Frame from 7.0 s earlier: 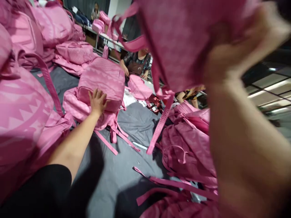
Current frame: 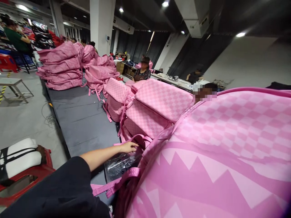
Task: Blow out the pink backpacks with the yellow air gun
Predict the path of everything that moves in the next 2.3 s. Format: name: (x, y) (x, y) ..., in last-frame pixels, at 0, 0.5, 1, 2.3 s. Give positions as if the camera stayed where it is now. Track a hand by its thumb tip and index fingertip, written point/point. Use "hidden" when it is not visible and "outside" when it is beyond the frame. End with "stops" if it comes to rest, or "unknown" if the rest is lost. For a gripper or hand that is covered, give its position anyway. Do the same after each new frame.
pink checkered backpack: (117, 92) (117, 92) (116, 85) (136, 53)
left hand: (134, 151)/(135, 147) (106, 128)/(107, 128) (120, 88)/(122, 82) (125, 93)/(128, 91)

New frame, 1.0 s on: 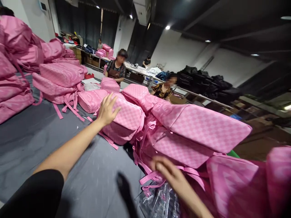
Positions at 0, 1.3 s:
pink checkered backpack: (124, 113) (132, 51)
left hand: (119, 108)/(116, 97) (124, 111)/(126, 107)
right hand: (154, 144)/(151, 142) (154, 55)/(157, 57)

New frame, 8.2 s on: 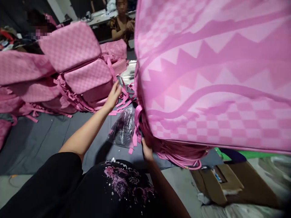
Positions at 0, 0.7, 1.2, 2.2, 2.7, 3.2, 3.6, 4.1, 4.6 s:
clear plastic bag of black tags: (123, 128) (125, 133) (116, 142) (110, 135) (101, 141) (102, 150) (152, 203) outside (167, 216)
left hand: (121, 88)/(119, 84) (124, 145)/(118, 137) unknown

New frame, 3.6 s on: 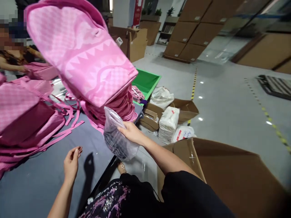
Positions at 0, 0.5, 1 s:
clear plastic bag of black tags: (118, 136) (166, 141) (132, 139)
left hand: (78, 148)/(79, 148) (106, 143)/(103, 143) (89, 167)/(89, 166)
right hand: (117, 127)/(117, 130) (164, 132)/(161, 133) (138, 131)/(137, 128)

